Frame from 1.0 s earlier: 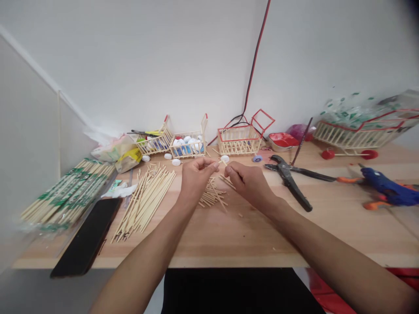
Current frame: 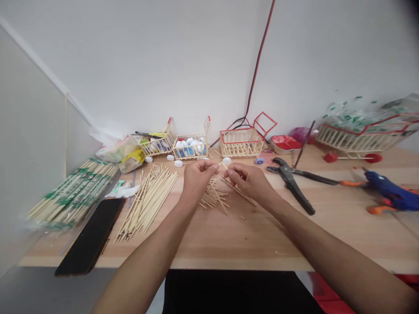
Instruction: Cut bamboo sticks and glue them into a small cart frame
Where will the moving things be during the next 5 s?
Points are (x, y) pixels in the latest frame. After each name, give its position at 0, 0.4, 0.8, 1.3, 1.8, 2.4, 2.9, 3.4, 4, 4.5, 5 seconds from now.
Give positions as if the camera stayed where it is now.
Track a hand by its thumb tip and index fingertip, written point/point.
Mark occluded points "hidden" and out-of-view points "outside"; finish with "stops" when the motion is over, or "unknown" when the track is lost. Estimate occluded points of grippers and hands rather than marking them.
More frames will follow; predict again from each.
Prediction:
left hand: (221, 165)/(219, 167) (220, 166)/(219, 168) (220, 167)/(219, 170) (221, 167)/(219, 170) (220, 168)/(219, 170) (220, 168)/(219, 170) (220, 168)/(219, 169) (220, 168)/(219, 170) (220, 168)/(219, 170) (214, 158)/(218, 166) (222, 171)/(222, 169)

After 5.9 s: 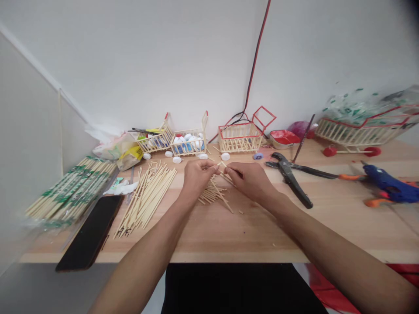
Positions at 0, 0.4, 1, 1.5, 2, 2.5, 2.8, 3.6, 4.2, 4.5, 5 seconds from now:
right hand: (229, 170)/(230, 179) (229, 171)/(230, 179) (229, 171)/(230, 180) (229, 171)/(229, 179) (229, 171)/(230, 180) (229, 172)/(228, 179) (229, 170)/(230, 179) (228, 169)/(230, 177) (229, 170)/(238, 181) stops

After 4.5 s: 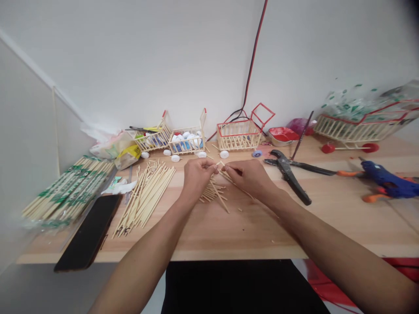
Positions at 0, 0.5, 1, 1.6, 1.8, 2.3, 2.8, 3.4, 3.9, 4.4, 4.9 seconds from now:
left hand: (216, 166)/(219, 169) (216, 167)/(219, 169) (216, 167)/(219, 169) (216, 167)/(219, 170) (217, 167)/(219, 170) (216, 168)/(220, 170) (216, 167)/(219, 170) (217, 167)/(219, 169) (217, 167)/(219, 169) (216, 166)/(218, 169) (217, 166)/(219, 160)
right hand: (228, 169)/(237, 179) (229, 169)/(237, 179) (229, 170)/(236, 180) (230, 171)/(236, 180) (229, 171)/(236, 180) (230, 171)/(237, 181) (229, 171)/(236, 181) (229, 171)/(235, 181) (227, 168)/(233, 179) (228, 167)/(230, 177) (229, 167)/(229, 176)

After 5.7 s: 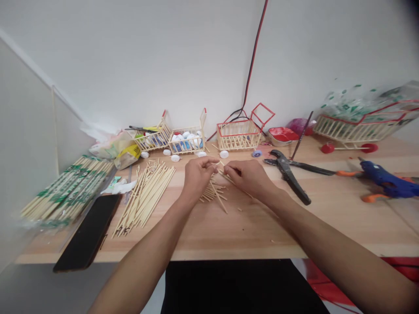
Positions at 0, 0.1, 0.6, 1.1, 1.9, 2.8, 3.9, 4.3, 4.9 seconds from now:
left hand: (216, 166)/(220, 161) (216, 166)/(220, 161) (217, 166)/(219, 162) (216, 166)/(219, 165) (216, 166)/(222, 161) (208, 152)/(214, 157) (223, 161)/(231, 163) (219, 157)/(225, 158) (189, 139)/(191, 149)
right hand: (228, 169)/(231, 178) (228, 169)/(231, 179) (228, 168)/(229, 177) (228, 168)/(233, 179) (228, 169)/(234, 178) (232, 163)/(231, 170) (233, 162)/(235, 171) stops

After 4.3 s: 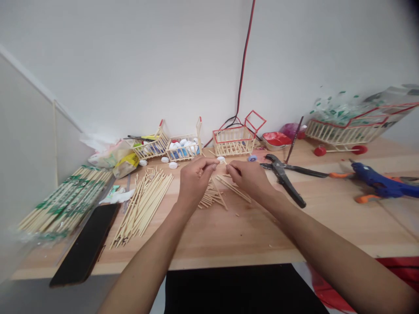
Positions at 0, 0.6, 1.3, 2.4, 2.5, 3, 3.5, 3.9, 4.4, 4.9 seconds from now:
U-shaped bamboo stick frame: (218, 163) (217, 161) (217, 160) (220, 155) (221, 155) (229, 143) (232, 141) (231, 142) (227, 145) (227, 147)
left hand: (215, 164)/(220, 165) (185, 148)/(188, 157) (170, 141)/(165, 152) (185, 148)/(187, 151) (186, 151)/(184, 153) (182, 148)/(176, 159) (184, 158)/(185, 154) (189, 151)/(188, 162) (223, 167)/(225, 174) (226, 172)/(226, 175)
right hand: (229, 167)/(231, 176) (231, 166)/(231, 174) (232, 165)/(233, 174) (236, 161)/(233, 170) (236, 160)/(234, 170) (242, 149)/(237, 158) (246, 147)/(239, 157) (243, 149)/(238, 158) (240, 151)/(235, 160) (237, 152)/(234, 162)

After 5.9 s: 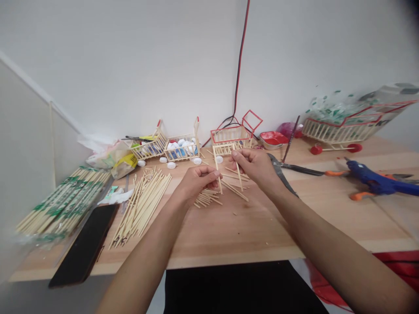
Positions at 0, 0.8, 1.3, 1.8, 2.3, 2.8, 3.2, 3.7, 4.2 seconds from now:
U-shaped bamboo stick frame: (224, 146) (230, 139) stops
left hand: (223, 173)/(220, 178) (216, 173)/(216, 168) (176, 155)/(177, 156) (167, 148)/(165, 157) (169, 150)/(164, 149) (169, 151)/(161, 139) (159, 141)/(159, 155) (170, 150)/(163, 150) (167, 151)/(161, 156)
right hand: (231, 152)/(230, 162) (237, 147)/(232, 157) stops

